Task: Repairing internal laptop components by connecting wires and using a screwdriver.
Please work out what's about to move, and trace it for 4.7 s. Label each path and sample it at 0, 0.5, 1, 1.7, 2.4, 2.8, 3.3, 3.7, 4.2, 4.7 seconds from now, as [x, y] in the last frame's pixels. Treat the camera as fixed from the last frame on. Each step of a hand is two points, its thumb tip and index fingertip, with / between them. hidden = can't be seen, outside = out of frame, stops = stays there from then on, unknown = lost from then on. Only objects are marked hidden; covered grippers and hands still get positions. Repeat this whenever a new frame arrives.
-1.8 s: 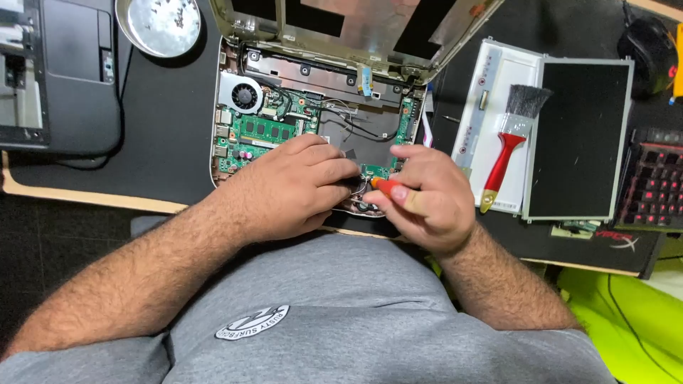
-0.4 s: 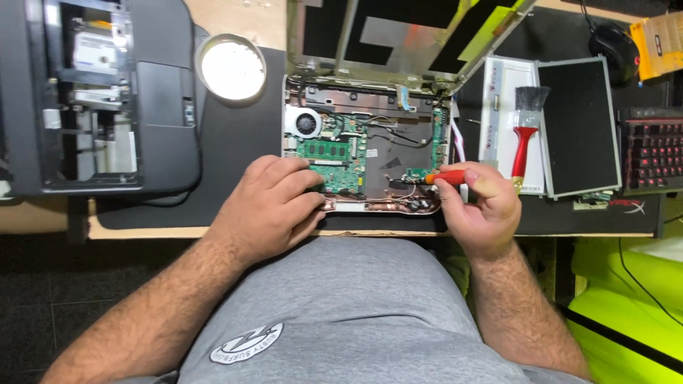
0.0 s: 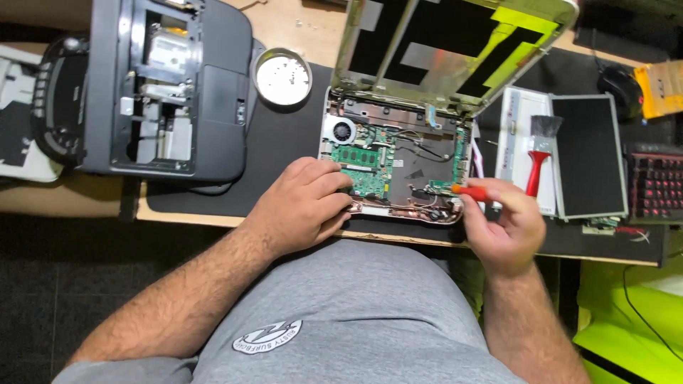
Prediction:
red and orange screwdriver: [467, 192] [359, 218] [285, 149] [273, 154] stops
left hand: [352, 210]/[347, 201] [351, 212]/[366, 193] [292, 157]/[286, 147] [360, 211]/[351, 199] [353, 207]/[347, 194] stops
right hand: [455, 194]/[480, 194] [362, 265]/[359, 268] [447, 196]/[438, 182] [436, 187]/[436, 185] [437, 186]/[438, 183] [441, 187]/[440, 188] stops

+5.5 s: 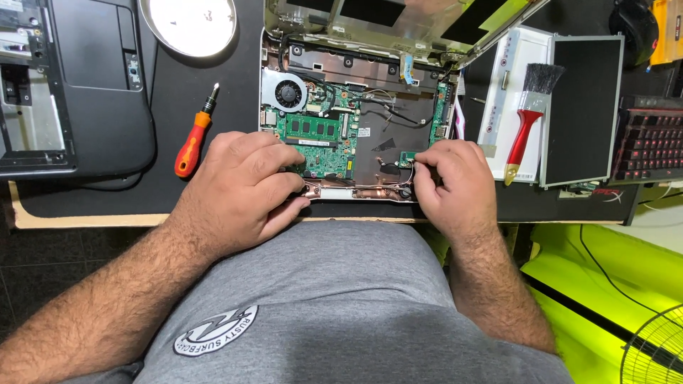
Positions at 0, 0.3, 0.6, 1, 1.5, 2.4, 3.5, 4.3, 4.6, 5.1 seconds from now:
thin speaker wire with connector: [413, 173] [411, 173] [410, 174] [384, 170] [403, 175] [407, 175] [404, 176] [403, 173] [401, 177] [416, 180]
right hand: [422, 167]/[417, 157] [416, 166]/[414, 161] [414, 168]/[412, 160] [387, 173]/[387, 164] [407, 170]/[408, 165] [412, 171]/[412, 171] [410, 173]/[412, 171] [409, 172]/[409, 170] [407, 178]/[410, 175] [434, 195]/[435, 186]

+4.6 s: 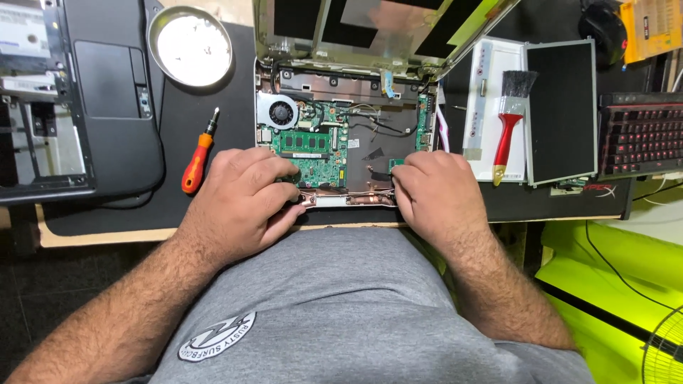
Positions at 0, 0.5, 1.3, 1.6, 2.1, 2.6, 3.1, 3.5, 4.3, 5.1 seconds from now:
left hand: [306, 207]/[292, 194] [305, 203]/[293, 193] [305, 204]/[293, 194] [306, 203]/[292, 193] [322, 216]/[341, 200] [352, 220]/[354, 202] [302, 213]/[299, 202] [301, 213]/[298, 201] [304, 206]/[294, 202] [298, 198]/[293, 206]
right hand: [397, 183]/[400, 181] [423, 197]/[423, 189] [416, 190]/[416, 188] [414, 177]/[411, 164] [411, 178]/[412, 171] [407, 177]/[408, 171] [401, 193]/[402, 176] [408, 195]/[402, 171] [417, 196]/[419, 198] [389, 205]/[396, 183]

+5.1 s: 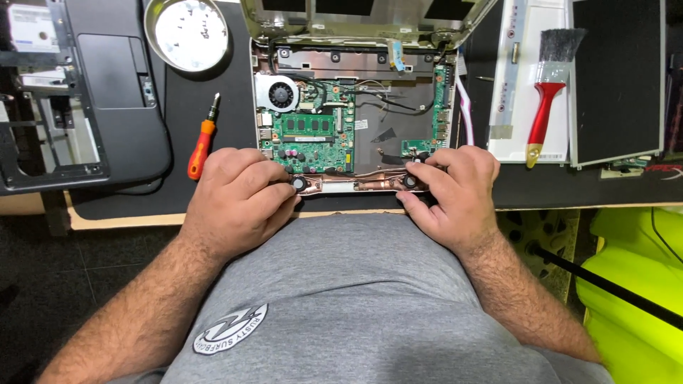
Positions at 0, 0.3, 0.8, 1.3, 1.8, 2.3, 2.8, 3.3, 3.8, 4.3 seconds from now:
left hand: [297, 184]/[292, 192] [304, 188]/[306, 180] [321, 187]/[331, 169] [296, 193]/[289, 196] [292, 185]/[285, 193] [293, 188]/[283, 194] [294, 187]/[282, 193] [293, 188]/[281, 193] [288, 189]/[274, 195] [284, 189]/[272, 196]
right hand: [398, 191]/[406, 166] [394, 192]/[403, 168] [396, 192]/[405, 173] [408, 189]/[414, 188] [412, 190]/[420, 194] [413, 187]/[419, 181] [388, 172]/[410, 126] [386, 153]/[400, 110] [366, 139]/[376, 95] [382, 110]/[382, 82]

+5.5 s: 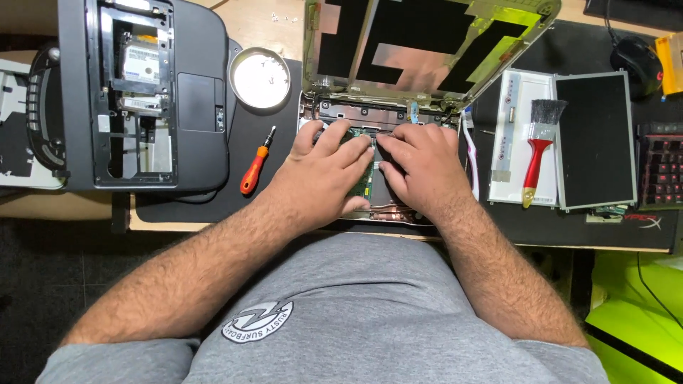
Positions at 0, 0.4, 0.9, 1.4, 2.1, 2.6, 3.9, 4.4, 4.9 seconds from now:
left hand: [367, 204]/[367, 150] [370, 203]/[370, 146] [368, 191]/[366, 150] [365, 206]/[363, 161] [330, 217]/[321, 197] [329, 213]/[322, 199] unknown
right hand: [383, 164]/[380, 139] [383, 165]/[384, 137] [381, 156]/[381, 142] [371, 142]/[376, 144] [369, 137]/[378, 133] [408, 147]/[409, 138] [458, 234]/[461, 236] [450, 233]/[452, 239] [462, 220]/[463, 223]

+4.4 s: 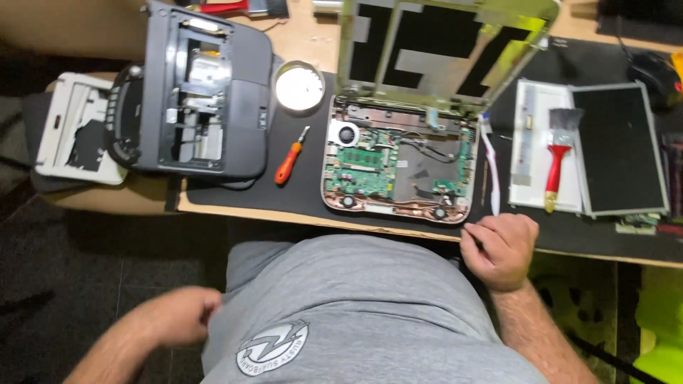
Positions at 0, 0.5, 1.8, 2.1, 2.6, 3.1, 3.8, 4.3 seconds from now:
black laptop palmrest cover: [206, 96] [206, 96] [222, 108] [365, 181] [398, 186] [419, 172] stops
left hand: [201, 333]/[208, 329] [232, 200]/[226, 192] [193, 150]/[155, 83] [311, 195]/[319, 130] [366, 179]/[392, 125] [375, 158]/[376, 123] [445, 212]/[413, 165] [440, 210]/[413, 162]
right hand: [465, 226]/[467, 232] [477, 216]/[479, 219] [471, 217]/[474, 218] [480, 226]/[490, 216] [475, 224]/[491, 184] [480, 208]/[496, 178] [472, 199]/[487, 168] [473, 196]/[487, 165]

